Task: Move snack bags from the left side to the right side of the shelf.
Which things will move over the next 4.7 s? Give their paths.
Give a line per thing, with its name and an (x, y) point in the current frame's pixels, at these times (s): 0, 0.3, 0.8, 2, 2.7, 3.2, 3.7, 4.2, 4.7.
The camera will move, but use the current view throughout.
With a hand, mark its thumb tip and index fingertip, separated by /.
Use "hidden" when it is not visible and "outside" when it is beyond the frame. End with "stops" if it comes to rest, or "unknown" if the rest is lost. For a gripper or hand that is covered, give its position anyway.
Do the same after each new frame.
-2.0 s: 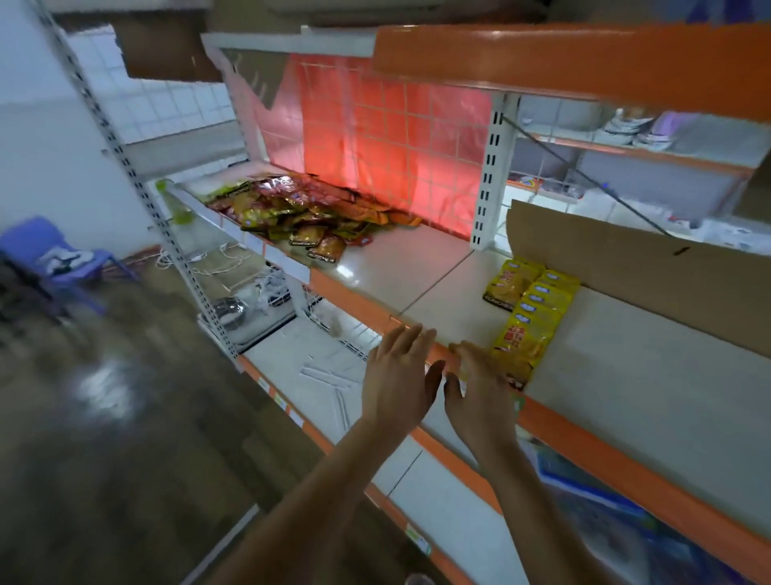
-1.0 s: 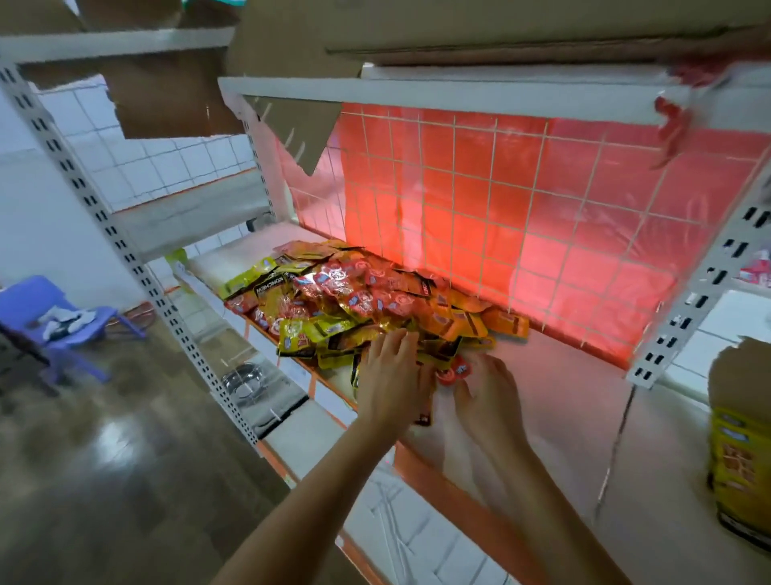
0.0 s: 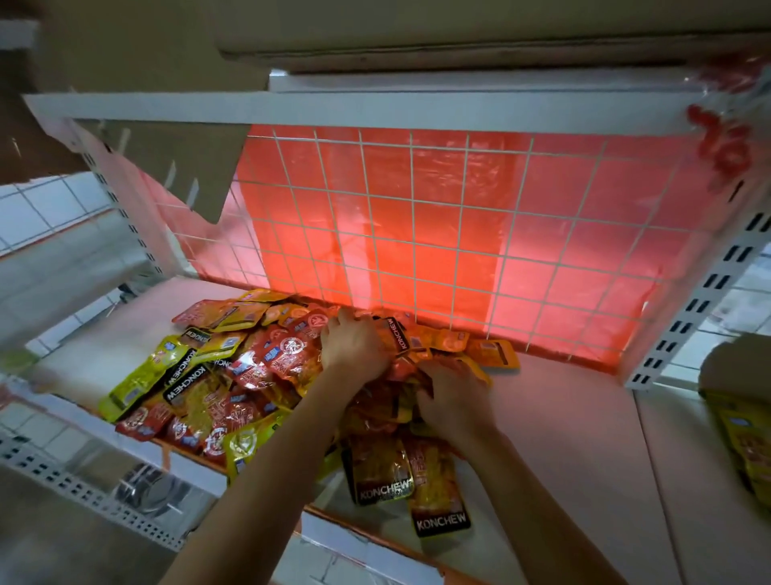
red KONCHEW snack bag: (383, 332) (411, 305) (543, 409) hidden hidden hidden hidden outside outside
red KONCHEW snack bag: hidden (470, 367) (589, 410) hidden hidden hidden hidden hidden hidden
left hand: (387, 351)/(363, 321) (413, 317)/(398, 296) (558, 397)/(566, 383) unknown
right hand: (414, 383)/(409, 358) (463, 374)/(462, 355) (612, 439)/(607, 409) unknown

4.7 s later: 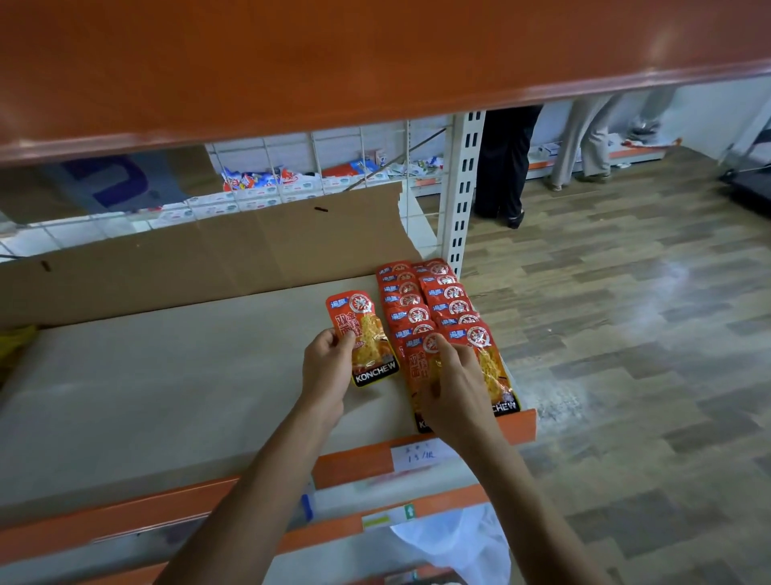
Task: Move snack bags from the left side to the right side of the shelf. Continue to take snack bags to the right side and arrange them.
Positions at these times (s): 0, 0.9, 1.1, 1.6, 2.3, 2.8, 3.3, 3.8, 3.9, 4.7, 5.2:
red KONCHEW snack bag: (363, 337) (378, 342) (379, 341) (354, 321) (360, 293) (362, 291) (328, 306) hidden hidden hidden hidden
left hand: (350, 330)/(359, 335) (367, 331)/(377, 335) (368, 331)/(378, 334) (359, 328)/(341, 311) (370, 307)/(370, 292) (372, 306)/(356, 282) (216, 362)/(206, 330) outside outside outside outside
right hand: (421, 377)/(439, 327) (410, 396)/(411, 375) (411, 396)/(411, 378) (427, 358)/(421, 339) (395, 323)/(393, 301) (393, 328)/(387, 303) (230, 383)/(230, 346) outside outside outside outside

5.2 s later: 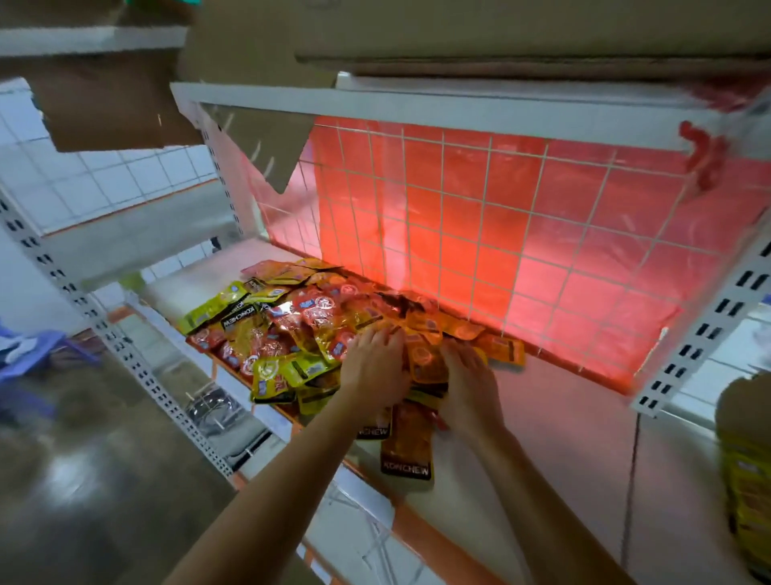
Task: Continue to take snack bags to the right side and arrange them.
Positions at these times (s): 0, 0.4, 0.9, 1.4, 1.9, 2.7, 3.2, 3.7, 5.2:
red KONCHEW snack bag: hidden hidden (450, 402) (475, 410) (584, 455) outside outside outside hidden
yellow KONCHEW snack bag: hidden (436, 381) (494, 408) (523, 441) (649, 480) outside outside outside outside
left hand: (405, 365)/(402, 331) (412, 353)/(422, 339) (456, 398)/(462, 376) (476, 420)/(492, 418) (593, 403)/(571, 429) outside outside outside unknown
right hand: (434, 398)/(441, 352) (461, 382)/(454, 359) (491, 410)/(491, 406) (528, 451)/(528, 430) (660, 479)/(672, 439) outside outside outside unknown

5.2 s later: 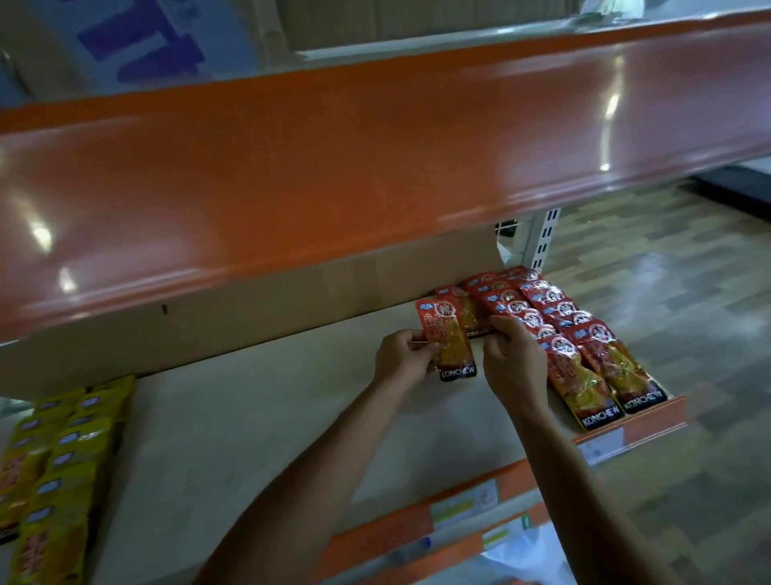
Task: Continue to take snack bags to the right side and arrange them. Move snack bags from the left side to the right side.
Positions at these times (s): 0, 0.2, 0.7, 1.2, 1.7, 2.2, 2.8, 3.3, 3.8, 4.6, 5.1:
red KONCHEW snack bag: (446, 338) (459, 326) (469, 320) stops
left hand: (438, 342)/(432, 337) (453, 330)/(446, 329) (469, 324)/(458, 320) (463, 314)/(448, 323) (355, 368)/(349, 343) outside outside outside outside outside outside
right hand: (493, 337)/(493, 318) (501, 337)/(501, 322) (503, 337)/(503, 320) (498, 336)/(498, 312) (368, 380)/(369, 345) outside/(47, 549) outside outside outside outside outside

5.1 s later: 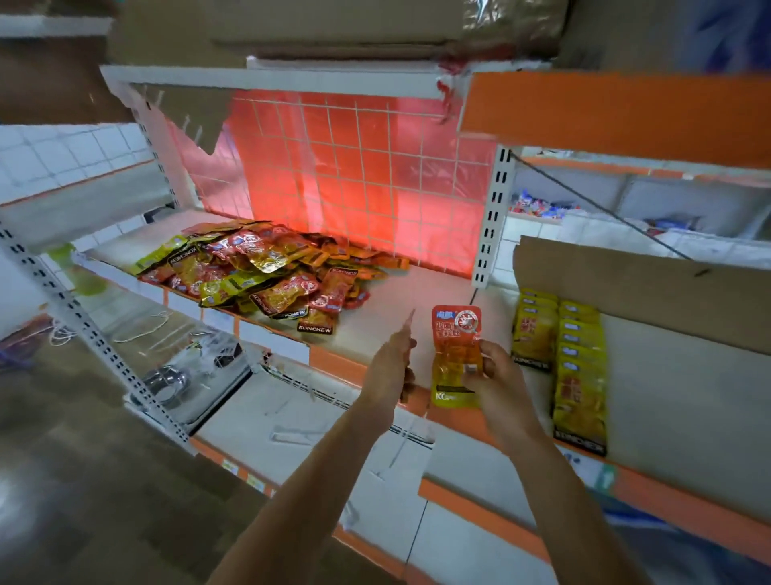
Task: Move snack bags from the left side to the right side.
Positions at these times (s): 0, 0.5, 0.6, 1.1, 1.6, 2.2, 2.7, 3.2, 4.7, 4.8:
red KONCHEW snack bag: (407, 352) (626, 397) (694, 411) outside outside outside outside hidden hidden hidden
red KONCHEW snack bag: (457, 356) (692, 417) (765, 440) outside outside outside outside outside hidden hidden
left hand: (407, 327)/(419, 348) (632, 398)/(628, 384) (692, 415)/(699, 397) outside outside outside outside outside (760, 469)/(734, 440) (699, 463)/(668, 434)
right hand: (458, 381)/(459, 345) (674, 432)/(696, 412) (753, 453)/outside outside outside outside outside outside (765, 488)/(755, 441) (688, 487)/(681, 441)

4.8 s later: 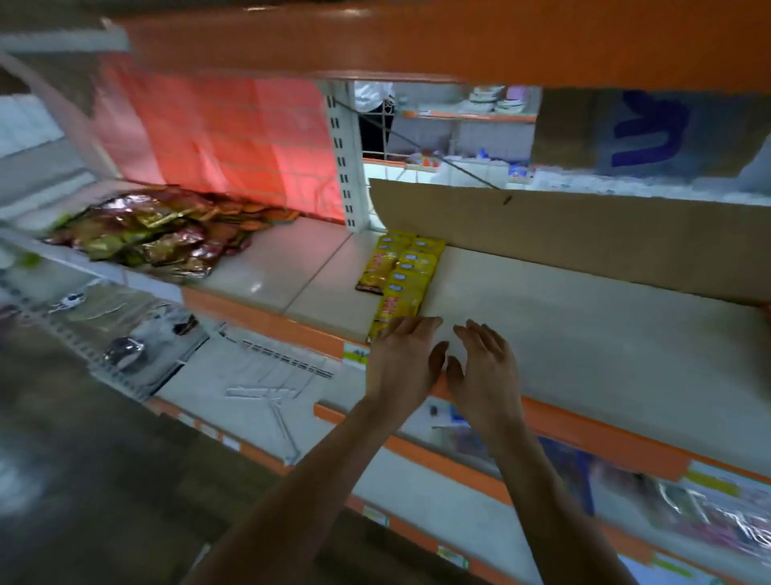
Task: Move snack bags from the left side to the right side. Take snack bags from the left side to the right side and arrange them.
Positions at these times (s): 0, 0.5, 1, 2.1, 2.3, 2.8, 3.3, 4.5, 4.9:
red KONCHEW snack bag: hidden hidden (161, 234) (167, 221) (183, 230) (233, 289) (346, 314) outside outside
red KONCHEW snack bag: hidden hidden (206, 233) (221, 231) (228, 224) (243, 284) (382, 318) outside outside
left hand: (441, 344)/(437, 328) (264, 310)/(252, 288) (186, 252)/(172, 246) (174, 222)/(167, 226) (191, 218)/(182, 227) (245, 280)/(253, 275) (369, 325)/(376, 305) outside outside
right hand: (453, 369)/(456, 336) (291, 334)/(293, 307) (217, 251)/(222, 247) (219, 234)/(224, 235) (228, 221)/(246, 235) (256, 275)/(257, 271) (397, 319)/(419, 291) outside outside

